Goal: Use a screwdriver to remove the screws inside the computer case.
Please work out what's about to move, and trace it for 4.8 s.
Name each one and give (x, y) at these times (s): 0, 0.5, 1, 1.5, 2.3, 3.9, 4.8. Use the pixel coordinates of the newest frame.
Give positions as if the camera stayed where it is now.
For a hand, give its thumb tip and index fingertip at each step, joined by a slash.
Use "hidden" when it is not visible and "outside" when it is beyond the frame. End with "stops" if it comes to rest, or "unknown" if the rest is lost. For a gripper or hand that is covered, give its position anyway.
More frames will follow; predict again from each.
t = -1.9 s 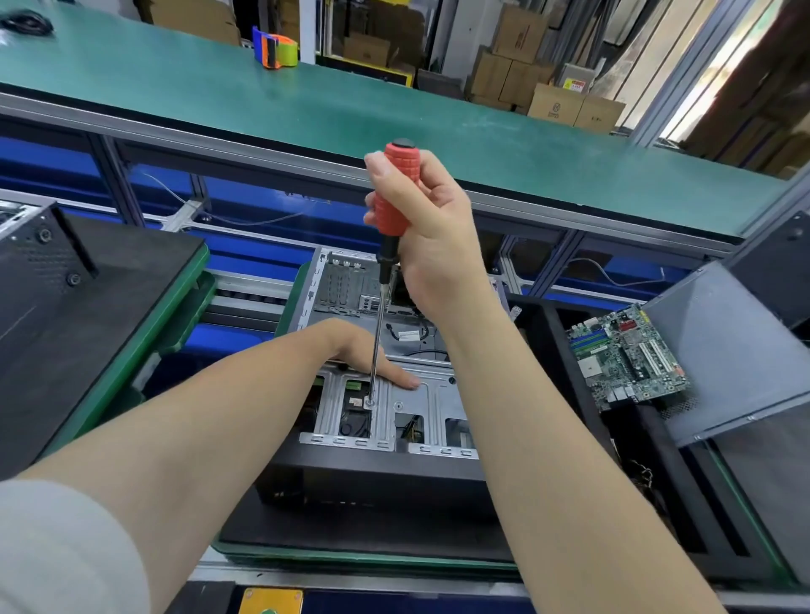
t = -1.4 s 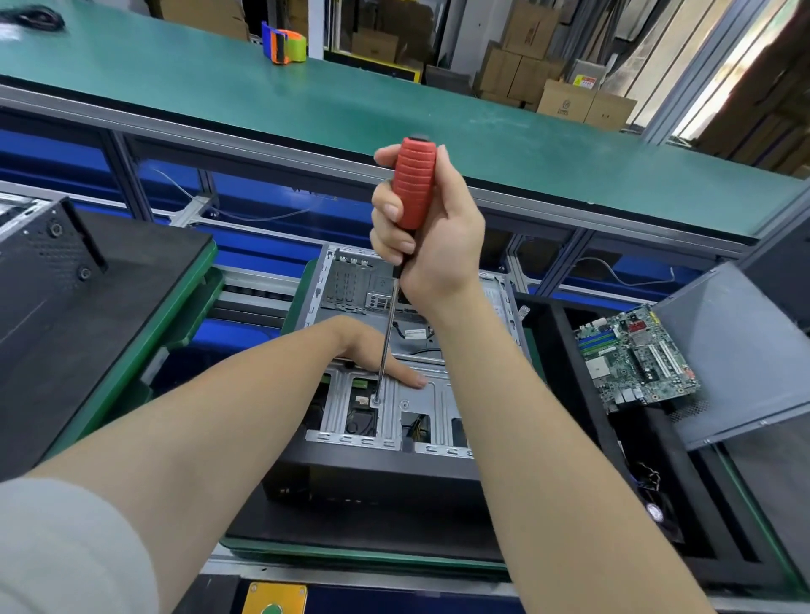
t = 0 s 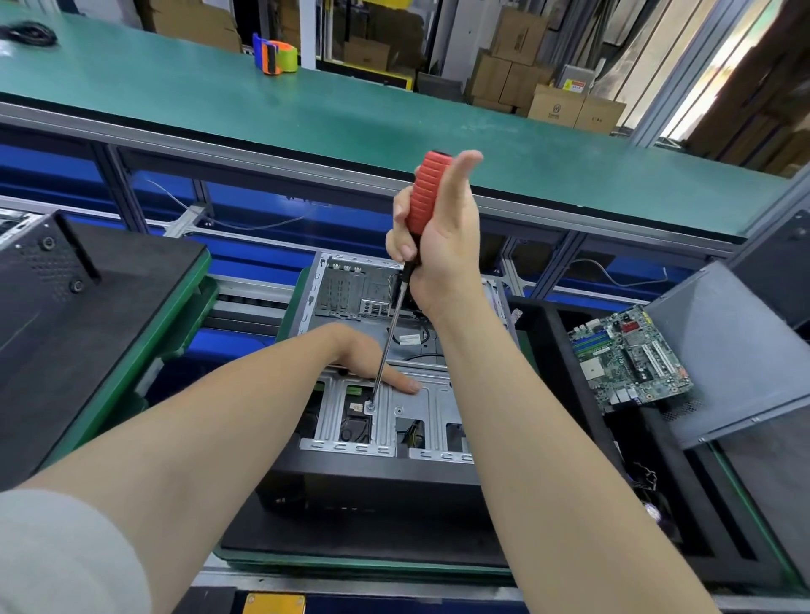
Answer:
red-handled screwdriver: (415, 241) (426, 250) (432, 245) (402, 248) (395, 242) (382, 233) (428, 212)
left hand: (423, 390)/(384, 373) (428, 394)/(391, 380) (429, 392)/(385, 377) (405, 387)/(372, 375) (431, 393)/(383, 387) (371, 373)/(357, 371) (423, 390)/(393, 381)
right hand: (464, 146)/(412, 189) (403, 162)/(421, 208) (390, 190)/(403, 198) (356, 167)/(385, 200) (368, 173)/(386, 167) (394, 180)/(374, 180) (457, 158)/(435, 156)

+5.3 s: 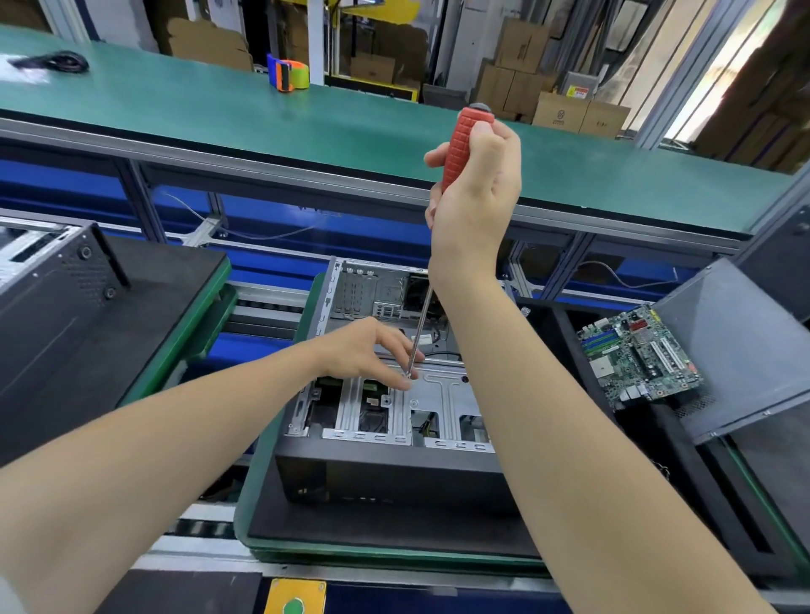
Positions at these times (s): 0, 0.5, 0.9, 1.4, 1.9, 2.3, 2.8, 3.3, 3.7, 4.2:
red-handled screwdriver: (452, 196) (483, 201) (590, 209) (680, 351) (683, 355) (682, 246) (472, 180) (348, 211) (333, 218) (340, 220)
small screw: (409, 379) (420, 365) hidden hidden hidden hidden hidden hidden hidden hidden
left hand: (414, 382)/(416, 375) (423, 365)/(424, 366) (537, 343)/(522, 372) (619, 459)/(615, 461) (640, 474)/(605, 456) (609, 377)/(622, 388) (433, 360)/(415, 363) (330, 384)/(330, 381) (291, 357)/(319, 377) (297, 357)/(322, 383)
right hand: (480, 144)/(458, 141) (505, 140)/(485, 137) (602, 170)/(575, 177) (672, 303)/(669, 303) (684, 315)/(674, 312) (691, 203)/(668, 193) (470, 107)/(463, 101) (337, 135)/(356, 134) (325, 146)/(343, 146) (332, 153)/(348, 154)

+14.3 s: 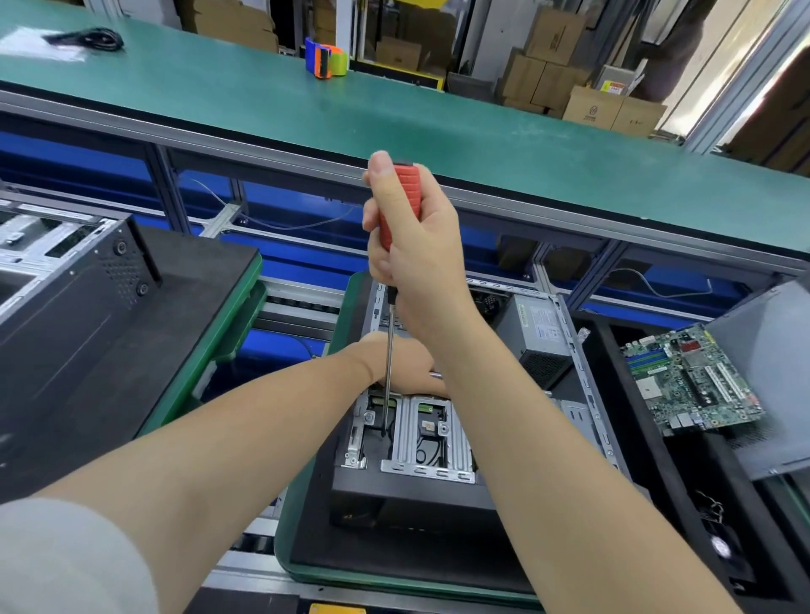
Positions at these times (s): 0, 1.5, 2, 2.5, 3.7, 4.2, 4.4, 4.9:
red-handled screwdriver: (396, 253) (427, 253) (429, 249) (428, 252) (526, 217) (546, 224) (589, 232) (726, 318)
left hand: (442, 380)/(425, 376) (427, 362)/(414, 369) unknown
right hand: (381, 169)/(373, 204) (425, 155)/(415, 183) (436, 143)/(403, 152) (429, 151)/(400, 164) (531, 112)/(500, 134) (553, 119)/(522, 141) (542, 140)/(545, 169) (655, 270)/(673, 292)

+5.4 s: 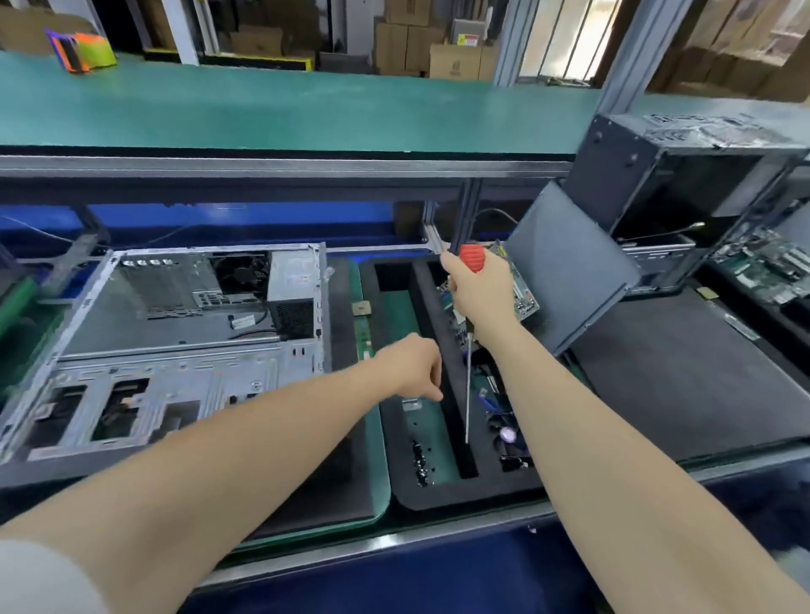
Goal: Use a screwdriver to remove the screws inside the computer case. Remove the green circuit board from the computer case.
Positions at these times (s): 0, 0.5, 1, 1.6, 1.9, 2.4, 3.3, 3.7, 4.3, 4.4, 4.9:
red-handled screwdriver: (471, 317) (480, 349) (479, 390) (492, 389) (486, 380) (484, 384) (484, 384) (484, 384) hidden hidden hidden
open black computer case: (190, 361) (190, 361) (190, 361) (190, 361) (190, 361) (190, 361) (201, 365) (172, 350) (171, 338) (178, 335) (184, 333)
left hand: (440, 394)/(432, 392) (451, 403)/(440, 410) (485, 419)/(480, 424) (478, 415)/(477, 409) (455, 376)/(461, 378) (317, 308)/(336, 306) (180, 329)/(180, 354) (162, 310)/(150, 331) (192, 328)/(150, 303) (212, 333)/(140, 307) (201, 353)/(137, 309)
right hand: (445, 258)/(457, 277) (475, 294)/(484, 310) (496, 359)/(499, 358) (511, 376)/(536, 373) (497, 354)/(513, 345) (375, 333)/(374, 325) (318, 320)/(305, 278) (282, 338)/(293, 291) (251, 295)/(260, 282) (238, 298)/(251, 306) (238, 317)/(259, 322)

